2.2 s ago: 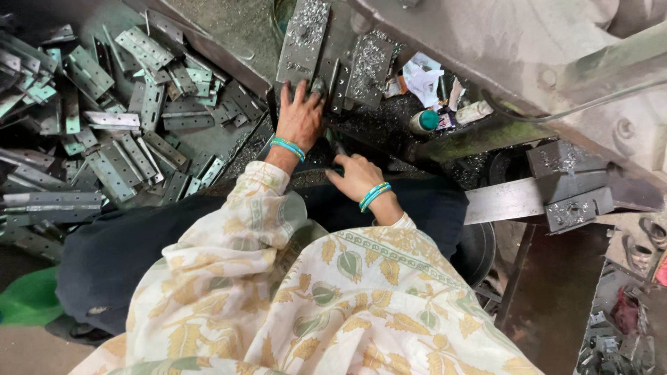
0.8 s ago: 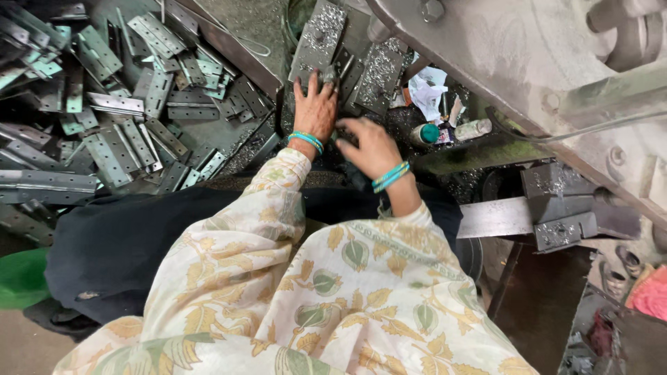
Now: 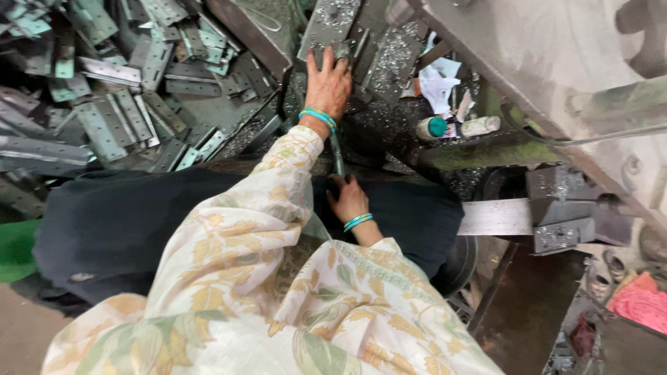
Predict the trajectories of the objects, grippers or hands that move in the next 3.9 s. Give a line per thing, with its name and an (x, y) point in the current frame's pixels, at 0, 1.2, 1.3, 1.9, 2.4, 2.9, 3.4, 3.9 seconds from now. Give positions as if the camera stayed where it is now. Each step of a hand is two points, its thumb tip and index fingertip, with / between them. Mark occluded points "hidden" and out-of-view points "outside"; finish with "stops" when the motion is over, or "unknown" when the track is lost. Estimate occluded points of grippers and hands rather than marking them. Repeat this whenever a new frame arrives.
perforated steel hinge: (357, 50) (358, 30) stops
perforated steel hinge: (210, 145) (210, 145) (210, 145) (210, 145) hidden hidden hidden (235, 80)
left hand: (345, 81)/(345, 68) (340, 68)/(343, 53) (342, 69)/(343, 54) (342, 79)/(347, 56) (194, 137)/(187, 114) (191, 119)/(177, 93) (207, 120)/(184, 83) (224, 80)/(223, 30)
right hand: (326, 193)/(329, 176) (328, 183)/(335, 178) (330, 175)/(338, 172) (331, 185)/(339, 177) stops

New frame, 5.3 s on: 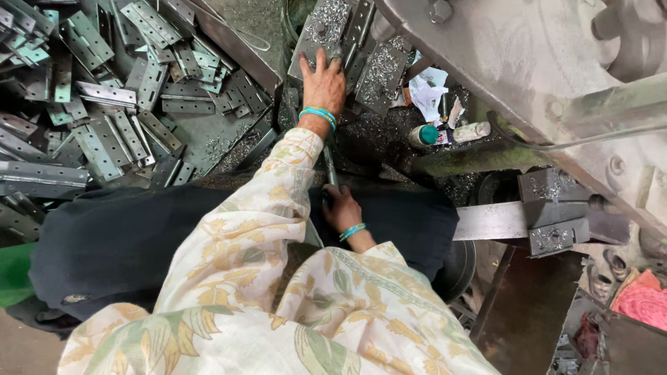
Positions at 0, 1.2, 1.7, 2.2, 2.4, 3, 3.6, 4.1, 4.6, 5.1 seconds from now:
bent metal lever with black grip: (329, 165) (326, 170) (329, 165) (327, 155) (329, 152) (336, 153) (336, 153) (333, 154) (331, 161) (329, 169)
perforated steel hinge: (350, 58) (356, 49) (359, 39) (345, 58) (336, 88) (349, 104) (347, 71) (345, 67) (351, 61) (353, 56)
left hand: (338, 83)/(336, 77) (341, 79)/(341, 69) (343, 73)/(347, 55) (330, 94)/(333, 78) (318, 126)/(323, 108) (324, 107)/(327, 92) (336, 93)/(337, 73) (336, 90)/(342, 72) (337, 91)/(340, 76) (338, 86)/(343, 67)
right hand: (323, 201)/(328, 187) (318, 206)/(324, 194) (319, 199)/(327, 187) (323, 183)/(331, 177) (321, 181)/(331, 175) (355, 135)/(370, 110) (348, 111)/(346, 92) (334, 183)/(342, 161) (321, 199)/(328, 184) (322, 201)/(328, 191)

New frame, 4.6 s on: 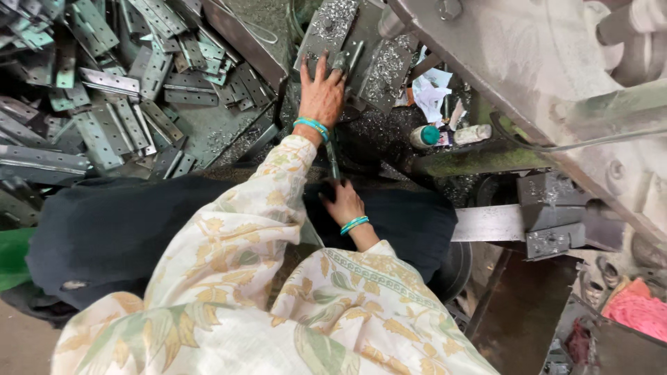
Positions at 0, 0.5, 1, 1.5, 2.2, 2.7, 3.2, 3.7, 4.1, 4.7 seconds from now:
bent metal lever with black grip: (332, 159) (330, 167) (326, 170) (332, 168) (327, 157) (327, 159) (332, 152) (337, 146) (339, 151) (333, 168)
perforated steel hinge: (352, 60) (355, 55) (353, 46) (366, 38) (359, 37) stops
perforated steel hinge: (191, 90) (191, 90) (191, 90) (191, 90) (191, 90) (168, 109) (192, 105) (352, 80) (351, 75) (350, 74)
left hand: (339, 90)/(342, 75) (340, 85)/(344, 66) (339, 79)/(342, 62) (347, 77)/(351, 61) (219, 105)/(194, 90) (219, 110)/(171, 93) (201, 117)/(169, 89) (311, 101)/(337, 70) (343, 117)/(355, 96) (334, 98)/(339, 78)
right hand: (322, 196)/(329, 182) (323, 198)/(330, 189) (319, 203)/(325, 194) (324, 197)/(330, 189) (322, 192)/(328, 185) (322, 195)/(328, 189) (326, 187)/(330, 182) (329, 182)/(336, 171) (331, 183)/(337, 171) (325, 202)/(331, 189)

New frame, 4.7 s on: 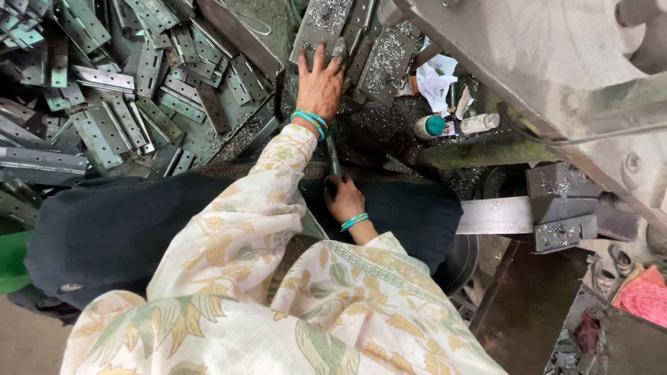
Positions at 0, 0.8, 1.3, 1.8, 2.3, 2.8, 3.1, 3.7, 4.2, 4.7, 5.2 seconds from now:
bent metal lever with black grip: (333, 156) (338, 150) (331, 155) (331, 144) (336, 148) (329, 145) (331, 141) (334, 137) (334, 137) (334, 137) (330, 141)
perforated steel hinge: (352, 57) (363, 44) (361, 32) (361, 19) (367, 23) (353, 38) (339, 74) (338, 87) (358, 67) (346, 56) (342, 42)
left hand: (335, 83)/(341, 62) (340, 72)/(347, 55) (343, 66)/(350, 45) (345, 59)/(348, 45) (350, 59)/(352, 44) (340, 75)/(339, 62) (319, 110)/(320, 97) (315, 84)/(310, 70) (314, 62)/(308, 33) (332, 81)/(333, 65) (337, 78)/(335, 68)
right hand: (325, 191)/(332, 177) (328, 184)/(338, 173) (324, 188)/(333, 177) (328, 180)/(335, 171) (330, 182)/(337, 172) (327, 174)/(333, 168) (324, 168)/(332, 162) (347, 133)/(359, 119) (368, 81)/(374, 68) (343, 135)/(344, 121) (328, 182)/(334, 167)

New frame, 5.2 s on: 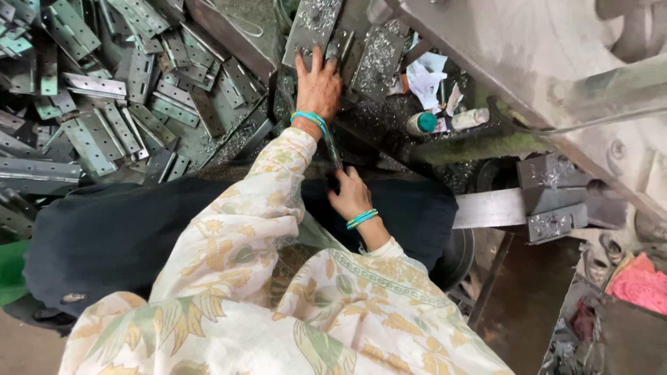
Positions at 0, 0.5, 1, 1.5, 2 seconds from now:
perforated steel hinge: (343, 52) (350, 59) (354, 57) (358, 42) (358, 36)
left hand: (339, 88)/(337, 78) (339, 89)/(337, 81) (339, 86)/(342, 70) (341, 70)/(344, 58) (341, 76)/(342, 62)

